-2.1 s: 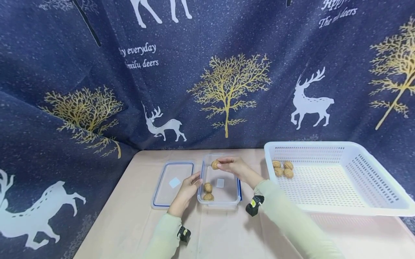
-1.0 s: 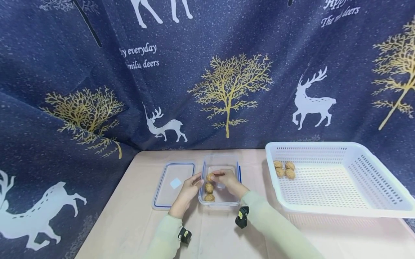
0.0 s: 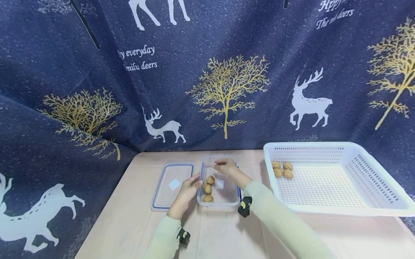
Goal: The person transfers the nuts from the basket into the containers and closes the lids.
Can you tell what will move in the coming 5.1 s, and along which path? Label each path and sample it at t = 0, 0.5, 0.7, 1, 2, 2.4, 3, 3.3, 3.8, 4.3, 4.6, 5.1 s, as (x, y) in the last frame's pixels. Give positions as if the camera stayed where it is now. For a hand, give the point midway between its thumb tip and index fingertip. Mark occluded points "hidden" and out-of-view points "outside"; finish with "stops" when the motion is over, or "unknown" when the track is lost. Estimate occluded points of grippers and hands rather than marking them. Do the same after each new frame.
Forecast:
right hand: (214, 165) (219, 151) (222, 146) (229, 139) (258, 133) (270, 135) (284, 145) (287, 152) (289, 161) (288, 166) (288, 167) (287, 162)

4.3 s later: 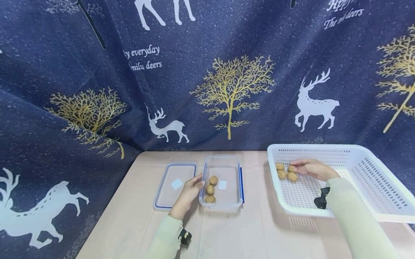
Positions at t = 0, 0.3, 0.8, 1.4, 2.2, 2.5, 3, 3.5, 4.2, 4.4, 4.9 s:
brown walnut: (292, 168) (292, 168) (291, 165) (290, 155) (282, 143) (273, 141) (253, 141) (236, 147) (222, 159) (220, 161) (216, 167)
right hand: (292, 168) (292, 169) (292, 164) (292, 154) (284, 142) (275, 140) (255, 139) (239, 146) (224, 158) (222, 161) (217, 167)

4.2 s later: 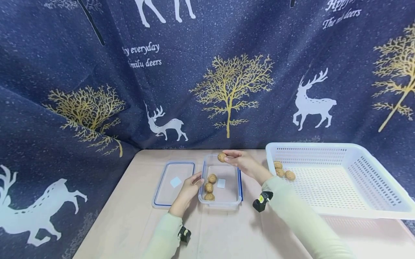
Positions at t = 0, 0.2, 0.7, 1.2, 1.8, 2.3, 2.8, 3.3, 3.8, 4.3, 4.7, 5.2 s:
brown walnut: (222, 157) (220, 159) (215, 165) (213, 168) stops
right hand: (224, 156) (221, 159) (216, 165) (213, 167) (214, 169) (214, 169) (215, 160) (220, 148) (232, 137) (249, 130) (261, 130) (278, 138)

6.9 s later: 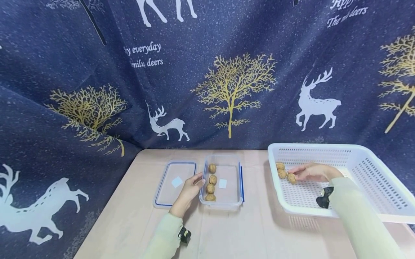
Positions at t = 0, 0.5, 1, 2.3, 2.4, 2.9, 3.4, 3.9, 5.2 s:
brown walnut: (292, 178) (291, 173) (291, 163) (277, 148) (275, 147) (266, 144) (253, 144) (238, 150) (219, 167)
right hand: (294, 177) (293, 173) (293, 163) (280, 147) (278, 146) (270, 142) (255, 143) (240, 149) (220, 167)

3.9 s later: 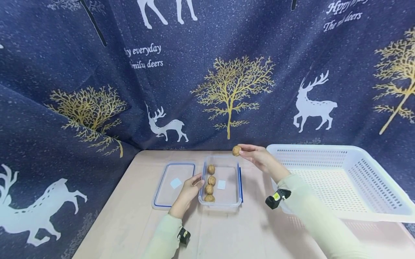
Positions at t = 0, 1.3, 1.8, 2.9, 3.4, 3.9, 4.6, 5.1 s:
brown walnut: (237, 150) (218, 168) (214, 171) stops
right hand: (239, 150) (219, 168) (216, 170) (216, 171) (218, 166) (224, 153) (240, 139) (259, 131)

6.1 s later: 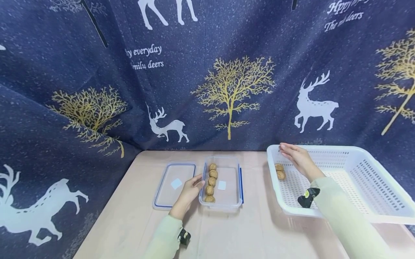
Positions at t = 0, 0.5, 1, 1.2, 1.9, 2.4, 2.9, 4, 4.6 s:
brown walnut: (279, 167) (279, 167) (279, 167) (280, 168) (280, 167) (280, 159) (279, 152) (260, 141) (243, 145)
right hand: (282, 146) (279, 156) (281, 165) (280, 168) (281, 168) (282, 160) (282, 152) (263, 140) (245, 144)

